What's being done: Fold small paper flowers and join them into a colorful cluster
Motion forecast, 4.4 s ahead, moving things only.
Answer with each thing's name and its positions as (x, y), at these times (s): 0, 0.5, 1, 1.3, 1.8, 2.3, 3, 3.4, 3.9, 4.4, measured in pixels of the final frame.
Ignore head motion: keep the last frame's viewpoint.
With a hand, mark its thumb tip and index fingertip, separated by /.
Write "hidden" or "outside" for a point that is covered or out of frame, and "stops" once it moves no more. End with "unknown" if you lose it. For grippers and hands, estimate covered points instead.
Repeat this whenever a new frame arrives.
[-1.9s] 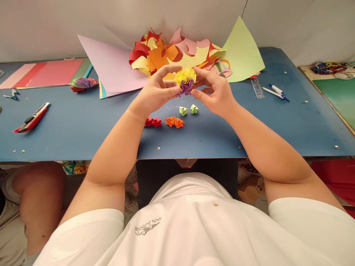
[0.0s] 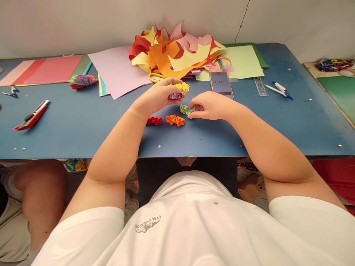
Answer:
purple and yellow paper flower cluster: (179, 91) (180, 91) (181, 91) (183, 93) (184, 94) (184, 94) (185, 96) (186, 98) (188, 105) (189, 109)
light green paper flower: (190, 112) (190, 115) (187, 104) (187, 96) (186, 100) (188, 100) (188, 104) (188, 105) (190, 103) (190, 102)
left hand: (183, 90)/(182, 84) (182, 92)/(184, 82) (186, 86)/(185, 84) (190, 85)/(189, 83) (191, 89)/(191, 87) (194, 91)/(188, 87) (192, 98)/(182, 90) (191, 100)/(187, 91) (193, 99)/(188, 95) (192, 98)/(186, 95)
right hand: (189, 115)/(192, 114) (192, 118)/(188, 117) (190, 105)/(188, 105) (188, 100)/(190, 96) (189, 100)/(191, 94) (193, 97)/(191, 99) (189, 99)/(190, 97) (185, 100)/(188, 97) (183, 96)/(189, 94) (184, 97)/(187, 97)

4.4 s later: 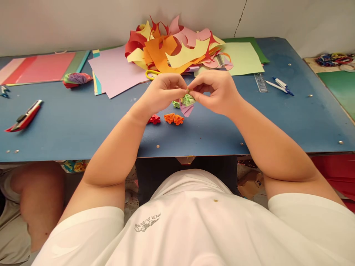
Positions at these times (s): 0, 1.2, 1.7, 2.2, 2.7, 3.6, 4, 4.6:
purple and yellow paper flower cluster: (187, 107) (188, 109) (187, 107) (191, 108) (190, 108) (182, 101) (179, 102) (178, 96)
left hand: (190, 95)/(184, 93) (193, 95)/(183, 97) (193, 93)/(183, 94) (192, 95)/(183, 98) (194, 95)/(184, 95) (196, 101)/(185, 92) (193, 98)/(186, 98) (188, 90)/(184, 92)
right hand: (182, 95)/(185, 95) (182, 94)/(189, 94) (182, 96)/(188, 92) (182, 96)/(185, 93) (181, 95)/(186, 95) (178, 88)/(190, 96) (179, 95)/(185, 93) (181, 88)/(185, 91)

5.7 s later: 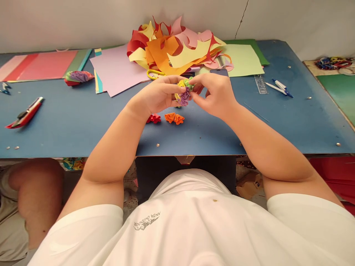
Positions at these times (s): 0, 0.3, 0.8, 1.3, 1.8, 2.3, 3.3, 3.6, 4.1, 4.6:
purple and yellow paper flower cluster: (183, 94) (183, 96) (183, 95) (183, 96) (184, 96) (185, 97) (184, 97) (185, 99) (190, 100) (191, 104)
left hand: (187, 90)/(188, 85) (187, 92)/(186, 90) (189, 88)/(184, 88) (189, 80)/(184, 86) (191, 86)/(183, 87) (190, 88)/(182, 88) (186, 87)/(182, 86) (192, 90)/(181, 90) (191, 98)/(184, 86) (191, 100)/(185, 95)

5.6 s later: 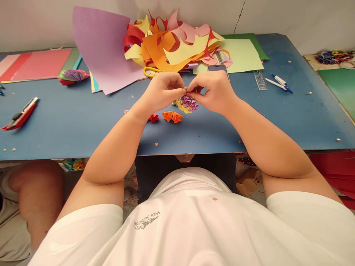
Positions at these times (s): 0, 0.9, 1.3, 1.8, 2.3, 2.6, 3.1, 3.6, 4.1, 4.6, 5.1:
purple and yellow paper flower cluster: (187, 103) (190, 101) (191, 101) (192, 93) (188, 97) (187, 99) (189, 94) (181, 88) (182, 88) (181, 88) (181, 90)
light green paper flower: (185, 91) hidden hidden hidden (182, 80) (182, 83) (184, 78) (187, 84) (189, 84) stops
left hand: (186, 97)/(179, 91) (188, 94)/(183, 94) (182, 92)/(183, 95) (191, 81)/(187, 79) (192, 83)/(188, 90) (194, 88)/(187, 90) (196, 83)/(186, 84) (197, 93)/(187, 85) (199, 93)/(188, 82) (193, 94)/(185, 83) (193, 91)/(186, 84)
right hand: (188, 94)/(186, 98) (184, 91)/(184, 90) (185, 95)/(184, 92) (181, 82)/(188, 81) (185, 82)/(186, 87) (187, 90)/(183, 93) (182, 85)/(187, 88) (180, 84)/(190, 86) (188, 91)/(192, 89) (186, 86)/(193, 92) (183, 86)/(187, 80)

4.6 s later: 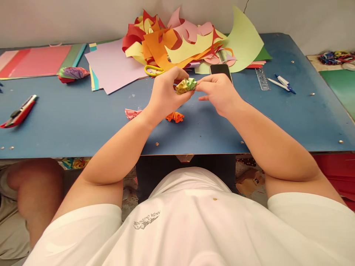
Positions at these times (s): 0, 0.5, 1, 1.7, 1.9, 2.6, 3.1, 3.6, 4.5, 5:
purple and yellow paper flower cluster: (183, 87) (183, 89) (178, 77) (175, 76) (175, 76) (176, 78) (175, 80) (177, 70) (179, 72) (183, 76)
light green paper flower: (191, 83) (191, 81) (190, 77) (184, 82) (185, 83) (182, 91) (180, 93) (179, 85) (175, 82) (179, 86)
light green paper flower: (176, 101) (176, 101) (176, 101) (176, 101) (176, 101) (176, 101) (176, 101) (176, 101) (179, 96) (185, 87)
left hand: (195, 93)/(187, 82) (195, 90)/(188, 83) (187, 73)/(178, 72) (179, 77)/(178, 70) (181, 75)/(174, 67) (184, 88)/(174, 75) (182, 90)/(178, 72) (181, 79)/(174, 68) (179, 74)/(176, 64) (185, 76)/(183, 71)
right hand: (188, 85)/(195, 91) (185, 85)/(189, 79) (185, 81)/(191, 77) (187, 104)/(189, 105) (185, 125)/(177, 119) (188, 120)/(185, 117) (183, 121)/(174, 124) (188, 102)/(177, 99) (186, 95)/(179, 97) (187, 86)/(183, 84)

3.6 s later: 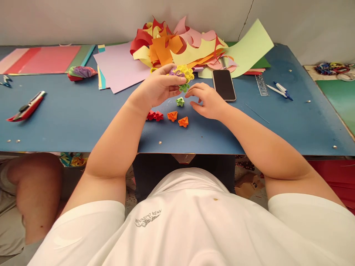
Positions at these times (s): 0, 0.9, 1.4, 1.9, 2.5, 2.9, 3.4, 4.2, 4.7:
purple and yellow paper flower cluster: (183, 74) (184, 76) (188, 80) (188, 82) (188, 84) (189, 84) (190, 84) (190, 92) (191, 92)
light green paper flower: (184, 87) (180, 84) (183, 89) (181, 92) (181, 95) (181, 94) (181, 95) (185, 104) (185, 104)
light green paper flower: (180, 102) (184, 98) (191, 89) (189, 93) (189, 95) (188, 95) (189, 94) (192, 99) (192, 98)
left hand: (187, 82)/(180, 71) (184, 78)/(181, 68) (190, 79)/(188, 75) (190, 86)/(188, 79) (190, 89)/(186, 80) (192, 91)/(187, 81) (189, 91)/(189, 78) (192, 96)/(183, 91) (192, 96)/(185, 91)
right hand: (191, 104)/(181, 100) (189, 97)/(182, 99) (192, 89)/(188, 87) (192, 89)/(191, 91) (193, 92)/(188, 94) (190, 92)/(191, 95) (195, 89)/(185, 93) (182, 93)/(191, 91) (188, 97)/(191, 91)

